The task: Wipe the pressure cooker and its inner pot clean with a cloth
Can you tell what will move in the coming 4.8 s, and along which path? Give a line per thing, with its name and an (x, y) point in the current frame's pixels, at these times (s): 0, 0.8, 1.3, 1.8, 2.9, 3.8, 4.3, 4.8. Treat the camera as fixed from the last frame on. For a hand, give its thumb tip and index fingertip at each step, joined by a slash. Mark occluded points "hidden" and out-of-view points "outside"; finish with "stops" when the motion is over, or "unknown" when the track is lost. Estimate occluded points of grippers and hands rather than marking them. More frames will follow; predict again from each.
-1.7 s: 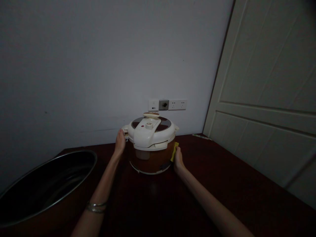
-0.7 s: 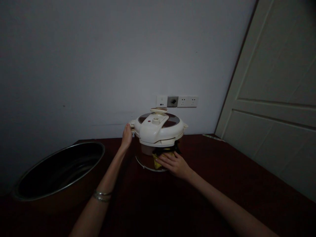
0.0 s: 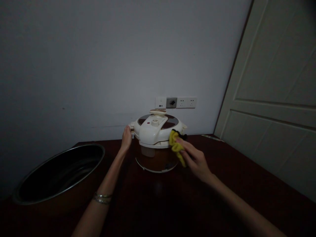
yellow cleaning cloth: (177, 145) (161, 144) (165, 146) (190, 138) (184, 127) (171, 151) (172, 162) (106, 119)
right hand: (182, 152)/(176, 143) (166, 152)/(156, 147) (172, 152)/(162, 147) (192, 134)/(191, 130) (185, 125)/(178, 121) (173, 155)/(172, 144) (178, 154)/(171, 149) (187, 167)/(183, 165)

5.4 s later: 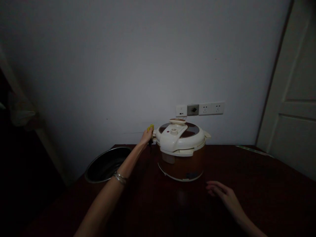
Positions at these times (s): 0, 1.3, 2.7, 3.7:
yellow cleaning cloth: (151, 130) (161, 152) (194, 124) (189, 121)
left hand: (153, 128)/(155, 131) (168, 159)/(162, 148) (149, 132)/(153, 132) unknown
right hand: (211, 186)/(208, 184) (211, 189)/(207, 186) (193, 121)/(191, 125) (188, 120)/(188, 125)

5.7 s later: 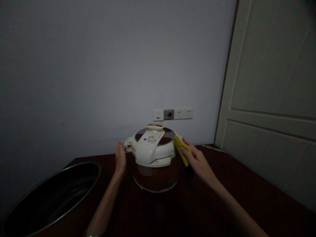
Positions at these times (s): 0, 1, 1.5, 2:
yellow cleaning cloth: (181, 149) (143, 124) (142, 130) (140, 136)
left hand: (121, 142)/(124, 140) (144, 124)/(145, 124) (143, 130)/(147, 130) (143, 140)/(147, 135)
right hand: (181, 148)/(176, 144) (189, 145)/(188, 144) (181, 149)/(176, 148) (180, 150)/(176, 149)

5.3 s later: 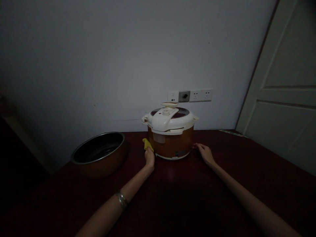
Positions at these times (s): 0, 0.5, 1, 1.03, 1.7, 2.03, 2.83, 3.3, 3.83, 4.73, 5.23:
yellow cleaning cloth: (148, 145) (179, 169) (190, 173) (192, 173) (195, 143) (187, 156) (163, 158) (167, 159) (157, 155) (157, 154) (147, 140)
left hand: (149, 147)/(154, 147) (177, 164)/(181, 170) (190, 160)/(191, 166) (190, 162)/(190, 168) (146, 143)/(148, 134) (149, 144)/(147, 136) (147, 143)/(148, 139) (149, 143)/(151, 138) (148, 142)/(149, 138) (143, 143)/(145, 138) (140, 142)/(142, 138)
right hand: (197, 144)/(193, 146) (197, 144)/(194, 145) (194, 173)/(187, 165) (194, 174)/(187, 168) (191, 146)/(188, 145) (181, 160)/(178, 153) (168, 166)/(161, 163) (172, 166)/(164, 161) (163, 163)/(157, 156) (160, 164)/(155, 156) (147, 152)/(145, 145)

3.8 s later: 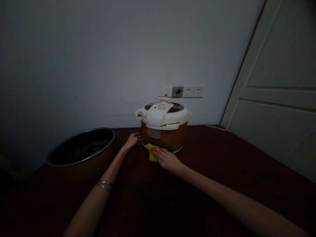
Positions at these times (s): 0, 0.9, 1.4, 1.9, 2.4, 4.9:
yellow cleaning cloth: (152, 151) (151, 150) (141, 137) (183, 172) (190, 178) (190, 178)
left hand: (141, 138)/(141, 134) (135, 139)/(137, 135) (132, 138)/(134, 134) (127, 128)/(130, 124) (137, 77)/(143, 75) (160, 131)/(168, 130)
right hand: (157, 158)/(151, 152) (154, 160)/(149, 152) (140, 148)/(138, 141) (191, 175)/(181, 168) (197, 145)/(190, 137) (163, 99)/(162, 101)

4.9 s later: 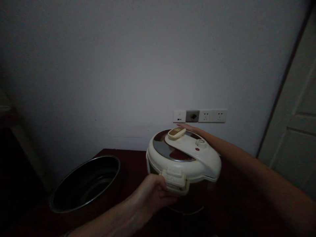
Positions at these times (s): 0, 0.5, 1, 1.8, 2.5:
yellow cleaning cloth: outside outside outside outside (216, 164)
left hand: (168, 188)/(179, 184) (173, 190)/(185, 181) (172, 192)/(182, 179) (186, 213)/(180, 209) (142, 152)/(145, 151)

